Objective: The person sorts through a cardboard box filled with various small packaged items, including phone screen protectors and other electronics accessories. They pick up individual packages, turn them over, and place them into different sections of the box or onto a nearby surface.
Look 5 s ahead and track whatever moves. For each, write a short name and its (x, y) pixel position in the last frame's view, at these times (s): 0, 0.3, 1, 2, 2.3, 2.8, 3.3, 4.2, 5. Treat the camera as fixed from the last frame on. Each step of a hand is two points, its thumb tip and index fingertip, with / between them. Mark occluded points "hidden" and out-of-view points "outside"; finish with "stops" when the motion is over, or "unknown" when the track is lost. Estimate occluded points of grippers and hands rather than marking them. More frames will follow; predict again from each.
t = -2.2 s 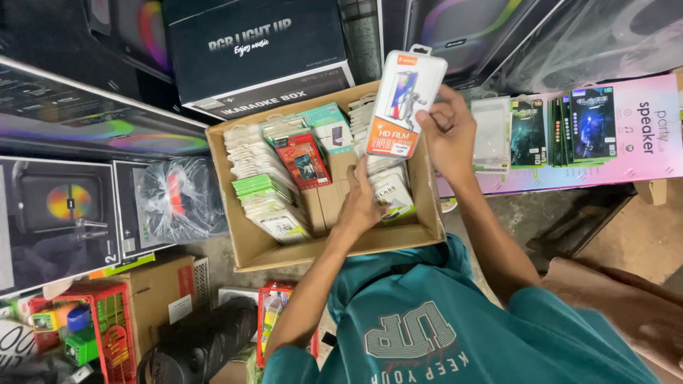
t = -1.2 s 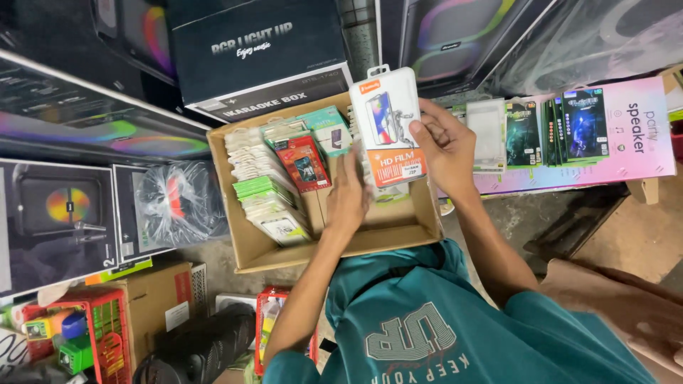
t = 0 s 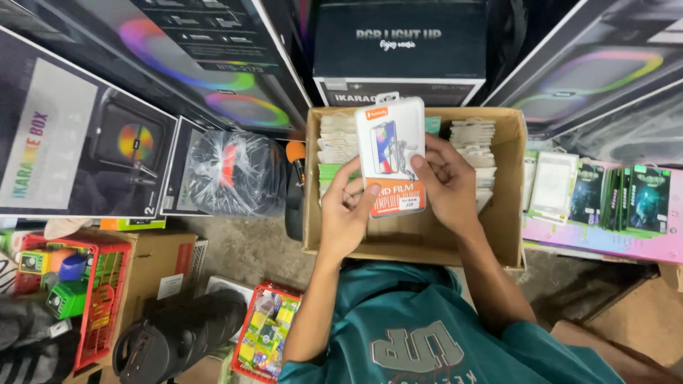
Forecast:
white and orange HD film pack: (393, 156) (375, 161) (362, 175) (409, 130) (372, 132) (332, 144) (331, 148) hidden hidden
dark grey Super Glass pack: hidden hidden hidden hidden hidden hidden hidden (566, 179) (525, 178)
left hand: (377, 187)/(367, 156) (360, 187)/(350, 159) (350, 199)/(341, 173) (352, 171)/(332, 149) (347, 182)/(330, 157) (344, 188)/(325, 164) (349, 183)/(333, 158) (531, 223)/(545, 208) (562, 231)/(571, 220)
right hand: (416, 161)/(417, 137) (397, 161)/(397, 141) (383, 173)/(379, 154) (448, 141)/(453, 128) (409, 138)/(413, 127) (353, 139)/(356, 128) (354, 151)/(341, 141) (589, 191)/(591, 179) (511, 192)/(552, 179)

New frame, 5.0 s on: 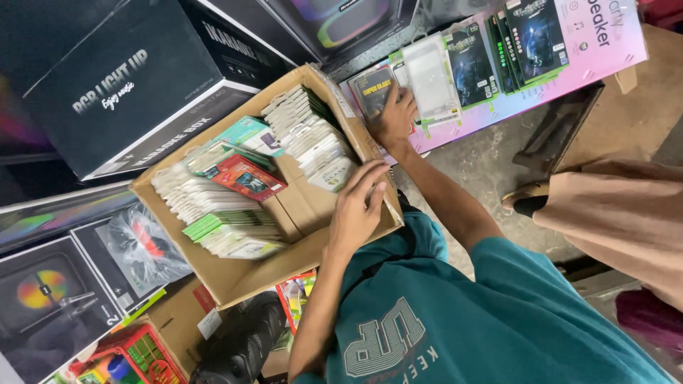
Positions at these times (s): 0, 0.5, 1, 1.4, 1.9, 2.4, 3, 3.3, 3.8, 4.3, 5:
dark grey Super Glass pack: (375, 94) (396, 88) (377, 99) (380, 107) stops
dark blue-green glass protector pack: (471, 64) (471, 64) (471, 64) (471, 64) (464, 60) (458, 64) (357, 152) (332, 178) (313, 196) stops
clear white plastic pack: (431, 79) (431, 79) (431, 79) (431, 79) (431, 79) (431, 79) (431, 79) (418, 77) (448, 68) (446, 70) (460, 61)
left hand: (382, 184)/(385, 166) (379, 181)/(384, 162) (390, 182)/(394, 163) (390, 181)/(394, 160) (384, 183)/(387, 164) (385, 184)/(388, 165) (358, 175)/(343, 146) (325, 199)/(310, 169) (289, 221)/(300, 191) (278, 205)/(317, 171) (271, 206)/(307, 172)
right hand: (373, 115)/(397, 79) (381, 123)/(419, 68) (377, 124)/(399, 85) (396, 101)/(415, 73) (452, 90)/(485, 62) (464, 82)/(489, 63) (383, 163)/(379, 125) (401, 103)/(435, 67) (419, 100)/(462, 68) (412, 108)/(441, 75) (397, 102)/(438, 66)

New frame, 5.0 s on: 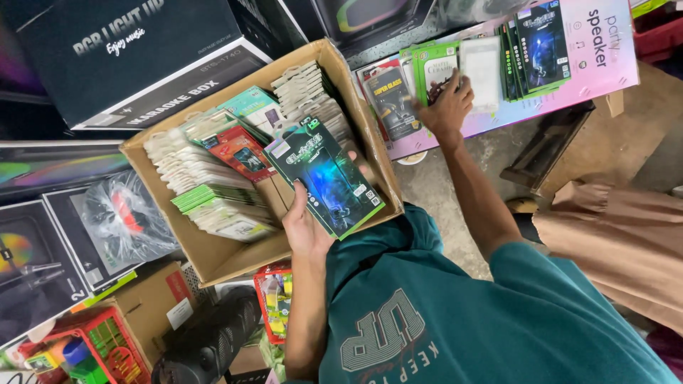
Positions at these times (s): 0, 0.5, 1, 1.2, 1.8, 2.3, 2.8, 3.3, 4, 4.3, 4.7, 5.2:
dark blue-green glass protector pack: (324, 178) (315, 177) (250, 218) (208, 251) (109, 319) (68, 342) (67, 331) (29, 346) (33, 352) (27, 379) outside outside
bunch of dark blue-green glass protector packs: hidden hidden hidden hidden (153, 264) (126, 279) (127, 273) (88, 294) hidden hidden hidden hidden
green Matte Ceramic pack: (439, 75) (458, 63) (299, 165) (284, 184) (219, 231) (200, 245) (200, 243) (255, 164) (196, 198) (199, 212) (199, 205) (207, 185)
green Matte Ceramic pack: hidden hidden (262, 193) (247, 212) (185, 253) (158, 267) (159, 264) (132, 266) (120, 271) (118, 289) stops
left hand: (294, 179)/(332, 150) (293, 177)/(327, 148) (271, 195)/(281, 174) (251, 228)/(252, 199) (192, 262)/(181, 243) (168, 279)/(153, 257) (166, 275)/(154, 254) (132, 282)/(132, 274) (110, 294)/(100, 277) (109, 315)/(92, 304) (111, 317)/(97, 306) (111, 318)/(97, 302)
right hand: (416, 97)/(461, 66) (435, 93)/(484, 55) (294, 206)/(303, 139) (274, 223)/(279, 166) (210, 265)/(204, 224) (190, 276)/(189, 240) (195, 251)/(188, 226) (257, 190)/(255, 176) (206, 206)/(206, 199) (207, 217)/(210, 211) (208, 210)/(212, 205) (214, 195)/(211, 180)

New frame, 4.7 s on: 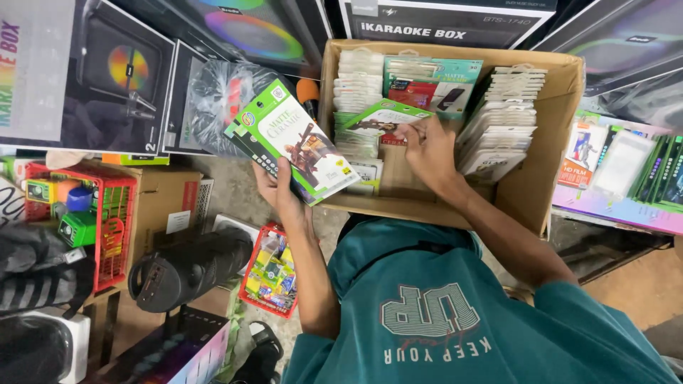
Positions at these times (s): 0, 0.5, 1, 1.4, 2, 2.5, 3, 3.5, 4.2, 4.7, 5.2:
dark blue-green glass protector pack: (264, 162) (265, 156) (278, 147) (329, 136) (419, 128) (419, 125) (359, 122) (286, 157) (281, 159) (284, 159) (359, 141)
bunch of dark blue-green glass protector packs: hidden hidden hidden hidden (386, 111) (389, 105) hidden hidden hidden hidden (318, 130)
green Matte Ceramic pack: (386, 118) (411, 107) (363, 124) hidden hidden hidden hidden hidden hidden hidden hidden
green Matte Ceramic pack: (298, 142) (299, 144) (319, 141) (375, 130) (473, 107) (476, 109) (500, 86) (416, 89) (366, 124) (352, 120) hidden
left hand: (282, 158)/(267, 142) (283, 159)/(270, 139) (301, 154)/(282, 135) (358, 143)/(336, 126) (405, 129)/(402, 113) (410, 125)/(404, 109) (334, 125)/(339, 109) (260, 170)/(270, 154) (255, 171)/(264, 154) (258, 170)/(269, 157) (345, 144)/(338, 131)
right hand: (405, 126)/(411, 125) (427, 117)/(434, 103) (388, 143)/(388, 133) (417, 131)/(411, 115) (487, 118)/(490, 103) (497, 115)/(494, 104) (498, 107)/(495, 106) (419, 106)/(424, 90) (392, 153)/(384, 133) (379, 157)/(372, 109) (383, 144)/(384, 118)

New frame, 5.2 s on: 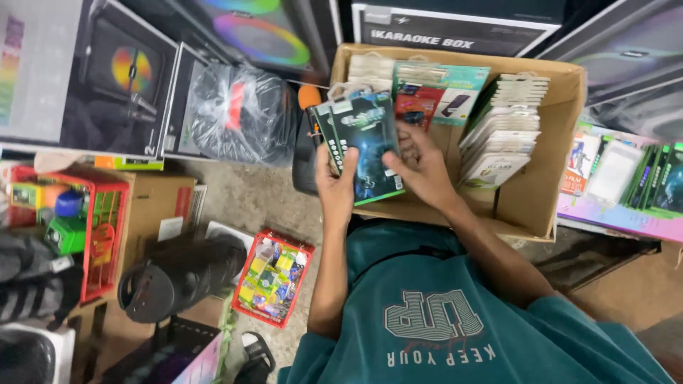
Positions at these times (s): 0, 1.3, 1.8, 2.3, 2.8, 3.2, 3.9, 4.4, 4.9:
dark blue-green glass protector pack: (366, 147) (585, 149) (585, 151) (530, 142) (512, 151) outside (557, 71) hidden hidden
bunch of dark blue-green glass protector packs: (326, 137) (429, 130) (440, 134) (434, 138) hidden hidden hidden hidden hidden
stack of white and orange HD film packs: (578, 163) (578, 163) (578, 163) (578, 163) (578, 163) (578, 163) (578, 163) (578, 163) (593, 158)
left hand: (352, 149)/(345, 137) (436, 119)/(482, 121) (444, 124)/(479, 136) (448, 135)/(459, 129) (492, 149)/(484, 138) (542, 102)/(533, 63) (553, 123)/(542, 87) (550, 121)/(551, 83) (562, 118)/(563, 85)
right hand: (389, 150)/(390, 124) (570, 145)/(534, 144) (578, 145)/(544, 143) (561, 138)/(552, 126) (533, 151)/(551, 129) outside (577, 93)/(595, 68) (633, 155)/(652, 141) (570, 167)/(619, 166)

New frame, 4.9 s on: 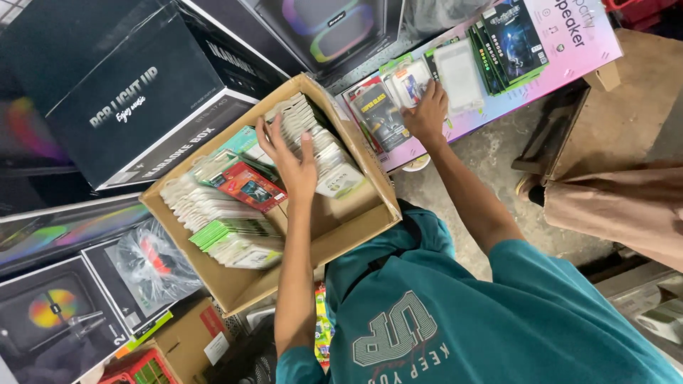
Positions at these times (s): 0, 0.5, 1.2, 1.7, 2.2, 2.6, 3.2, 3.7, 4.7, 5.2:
stack of white and orange HD film packs: (412, 85) (412, 82) (411, 82) (403, 84) (422, 86) (405, 129) (252, 220) (211, 265) (240, 253) (242, 250)
left hand: (305, 133)/(278, 114) (280, 165)/(257, 150) (291, 185)/(277, 170) (282, 195)/(267, 182) (283, 197)/(269, 182) (336, 197)/(335, 173) (228, 239)/(253, 205) (207, 278)/(217, 250) (232, 268)/(242, 242) (239, 260)/(239, 239)
right hand: (402, 108)/(433, 78) (400, 108)/(441, 60) (400, 105)/(434, 64) (393, 108)/(431, 66) (410, 90)/(452, 64) (418, 143)/(400, 117) (238, 240)/(245, 186) (197, 289)/(184, 239) (232, 265)/(227, 231) (246, 245)/(237, 218)

